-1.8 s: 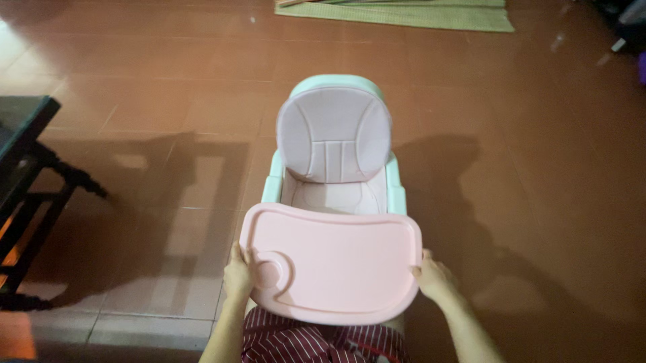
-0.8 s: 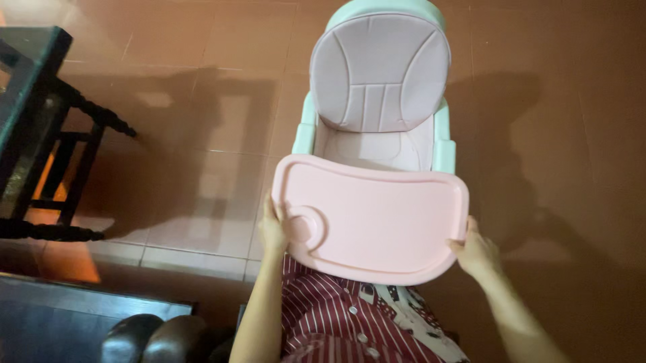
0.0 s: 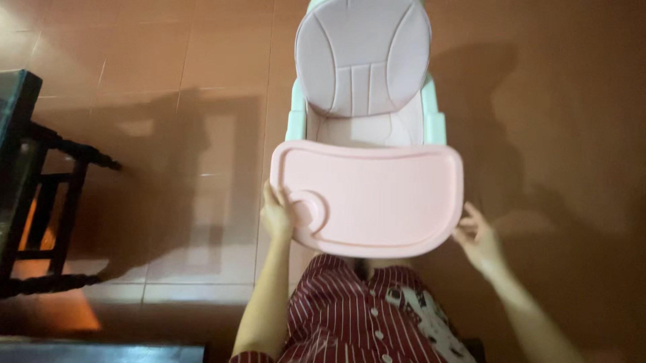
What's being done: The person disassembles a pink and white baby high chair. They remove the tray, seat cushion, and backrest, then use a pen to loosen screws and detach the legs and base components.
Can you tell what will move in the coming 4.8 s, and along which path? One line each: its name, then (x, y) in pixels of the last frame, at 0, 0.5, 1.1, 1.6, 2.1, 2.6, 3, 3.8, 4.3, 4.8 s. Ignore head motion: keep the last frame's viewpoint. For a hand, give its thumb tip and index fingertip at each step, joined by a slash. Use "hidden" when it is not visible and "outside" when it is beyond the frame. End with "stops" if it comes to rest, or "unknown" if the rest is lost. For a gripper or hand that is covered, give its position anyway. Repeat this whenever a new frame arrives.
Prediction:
pink tray insert: (367, 200) (363, 218) (365, 232) (385, 211) (485, 141) (498, 218) (501, 207) (477, 213) (503, 184) (503, 184)
left hand: (282, 187)/(268, 180) (274, 212)/(263, 203) (255, 208)/(246, 195) (277, 206)/(287, 184) (342, 205)/(336, 189) (358, 235)/(352, 214) (360, 236)/(354, 215) (353, 233)/(353, 215) (349, 225)/(346, 202) (319, 160)/(291, 154)
right hand: (453, 228)/(467, 202) (440, 228)/(463, 218) (468, 236)/(466, 222) (468, 263)/(473, 229) (514, 234)/(507, 218) (497, 262)/(491, 262) (502, 251)/(494, 253) (489, 251)/(487, 251) (437, 155)/(460, 147) (425, 167)/(434, 152)

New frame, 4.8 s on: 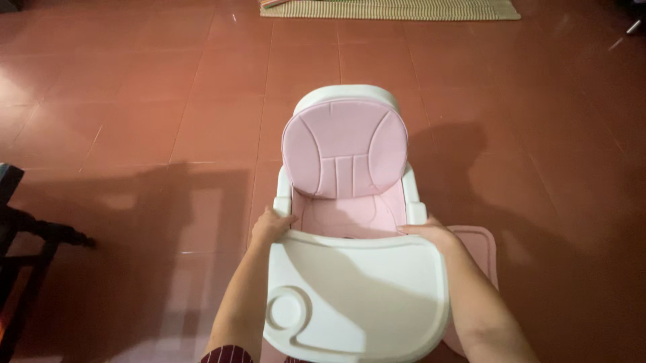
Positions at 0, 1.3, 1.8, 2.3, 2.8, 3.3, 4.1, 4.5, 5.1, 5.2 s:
white tray with arms: (356, 294) (350, 295) (343, 295) (347, 296) (340, 292) (371, 296) (510, 314) (502, 318) (456, 295) (451, 297)
left hand: (297, 219)/(271, 212) (293, 218)/(263, 216) (288, 215)/(271, 225) (271, 211)/(276, 224) (273, 183)/(260, 191) (278, 257)/(291, 257) (431, 294)/(424, 289) (429, 338)/(424, 326) outside outside
right hand: (400, 229)/(409, 214) (409, 217)/(426, 224) (400, 235)/(415, 245) (405, 230)/(426, 243) (414, 227)/(432, 237) (444, 286)/(447, 303) outside/(462, 360) (466, 345)/(464, 340) (476, 337)/(475, 340) (482, 337)/(485, 339)

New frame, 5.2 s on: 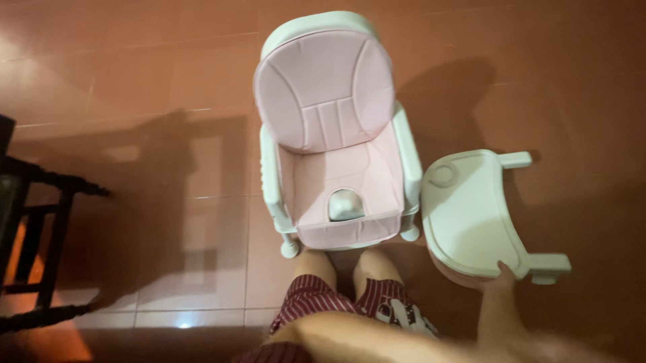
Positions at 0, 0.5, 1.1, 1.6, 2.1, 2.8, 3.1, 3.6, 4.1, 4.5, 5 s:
white tray with arms: (470, 214) (398, 219) stops
pink seat cushion: (330, 141) (330, 141) (330, 141) (330, 141) (348, 145) (345, 139) (345, 141) (317, 134) (311, 169) (316, 212) (322, 210)
left hand: (456, 291)/(478, 283) (422, 309)/(440, 286) (286, 193)/(269, 169) (289, 156)/(267, 137) (294, 131)/(292, 119) (303, 154)/(296, 141) (293, 149)/(292, 148) (228, 113)/(238, 115) (234, 149)/(245, 147) (247, 206)/(275, 191) (250, 195)/(277, 193)
right hand: (500, 257)/(503, 260) (454, 193)/(470, 189) (405, 172)/(421, 145) (400, 185)/(413, 160) (395, 196)/(408, 173) (399, 181)/(404, 177) (409, 176)/(415, 174) (433, 176)/(441, 144) (410, 231)/(418, 170) (408, 232)/(405, 187) (447, 206)/(454, 169)

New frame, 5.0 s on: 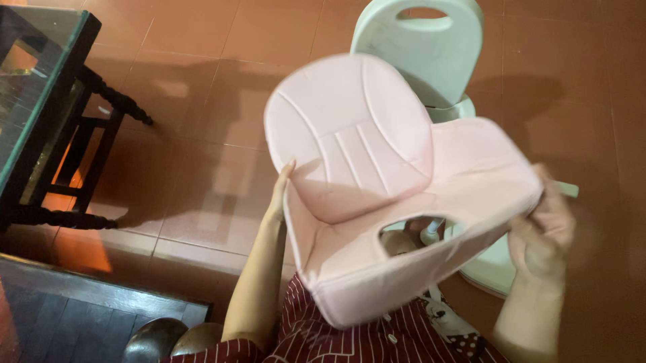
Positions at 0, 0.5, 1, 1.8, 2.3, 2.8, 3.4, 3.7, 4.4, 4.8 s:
pink seat cushion: (378, 190) (382, 198) (397, 215) (360, 119) (417, 185) (394, 181) (323, 179) (284, 160) (220, 184) (210, 190)
left hand: (293, 161)/(317, 165) (293, 206)/(331, 181) (337, 173)/(336, 155) (289, 150)/(287, 140) (267, 137)/(274, 105) (304, 183)/(305, 162) (182, 185)/(213, 167) (227, 214)/(231, 202) (209, 219)/(205, 210) (222, 209)/(228, 201)
right hand: (508, 214)/(525, 178) (516, 168)/(544, 156) (514, 180)/(520, 172) (480, 173)/(509, 144) (467, 170)/(445, 153) (538, 157)/(476, 150) (400, 168)/(397, 151) (355, 158)/(356, 142) (306, 192)/(306, 178) (345, 223)/(344, 216)

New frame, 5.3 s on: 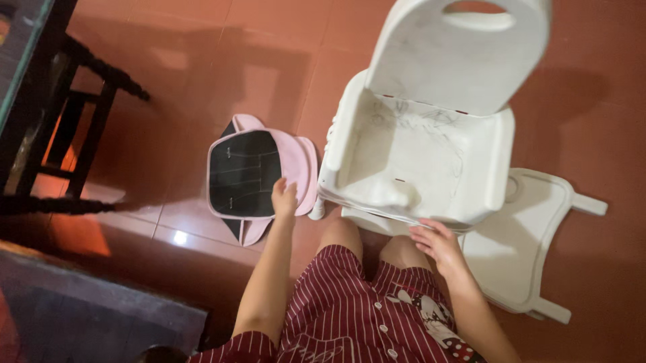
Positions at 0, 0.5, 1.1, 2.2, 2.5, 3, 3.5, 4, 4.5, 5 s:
white plastic backrest: (456, 55) (456, 55) (448, 35) (450, 25) (445, 29) (449, 31) (446, 94) (626, 148) (577, 251) (545, 270)
left hand: (292, 182)/(283, 174) (347, 144)/(338, 108) (345, 144)/(338, 109) (341, 142)/(338, 109) (341, 142)/(337, 109) (337, 142)/(338, 109) (345, 140)/(339, 106) (356, 163)/(337, 128) (504, 215)/(503, 217) (421, 239)/(420, 243)
right hand: (419, 227)/(418, 220) (473, 88)/(481, 64) (466, 16)/outside (470, 2)/outside (466, 11)/outside outside (451, 123)/(464, 104) (577, 212)/(594, 207) (542, 291)/(524, 278) (528, 290)/(508, 282)

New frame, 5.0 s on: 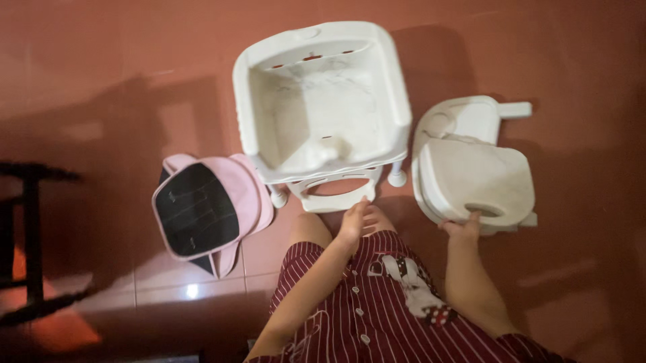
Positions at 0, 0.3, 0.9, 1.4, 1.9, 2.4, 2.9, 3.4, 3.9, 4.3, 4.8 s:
white plastic backrest: (474, 184) (459, 187) (439, 171) stops
white high chair seat base with legs: (323, 109) (323, 109) (323, 109) (305, 105) (294, 85) (283, 75) (286, 103) (290, 134) (271, 141) (256, 152) (256, 155)
left hand: (363, 198)/(369, 202) (322, 210)/(326, 212) (280, 200)/(264, 198) (272, 187)/(257, 170) (248, 163)/(238, 147) (225, 106)/(202, 99) (228, 118)/(204, 117) (241, 135)/(213, 133) (253, 150)/(226, 135) (255, 149)/(222, 130) (221, 159)/(211, 146)
right hand: (482, 207)/(466, 206) (467, 215)/(463, 219) (392, 184)/(395, 180) (354, 185)/(357, 176) (359, 161)/(374, 145) (357, 115)/(371, 108) (357, 111)/(366, 102) (351, 121)/(355, 116) (300, 200)/(298, 159) (302, 204)/(305, 183) (315, 207)/(306, 193)

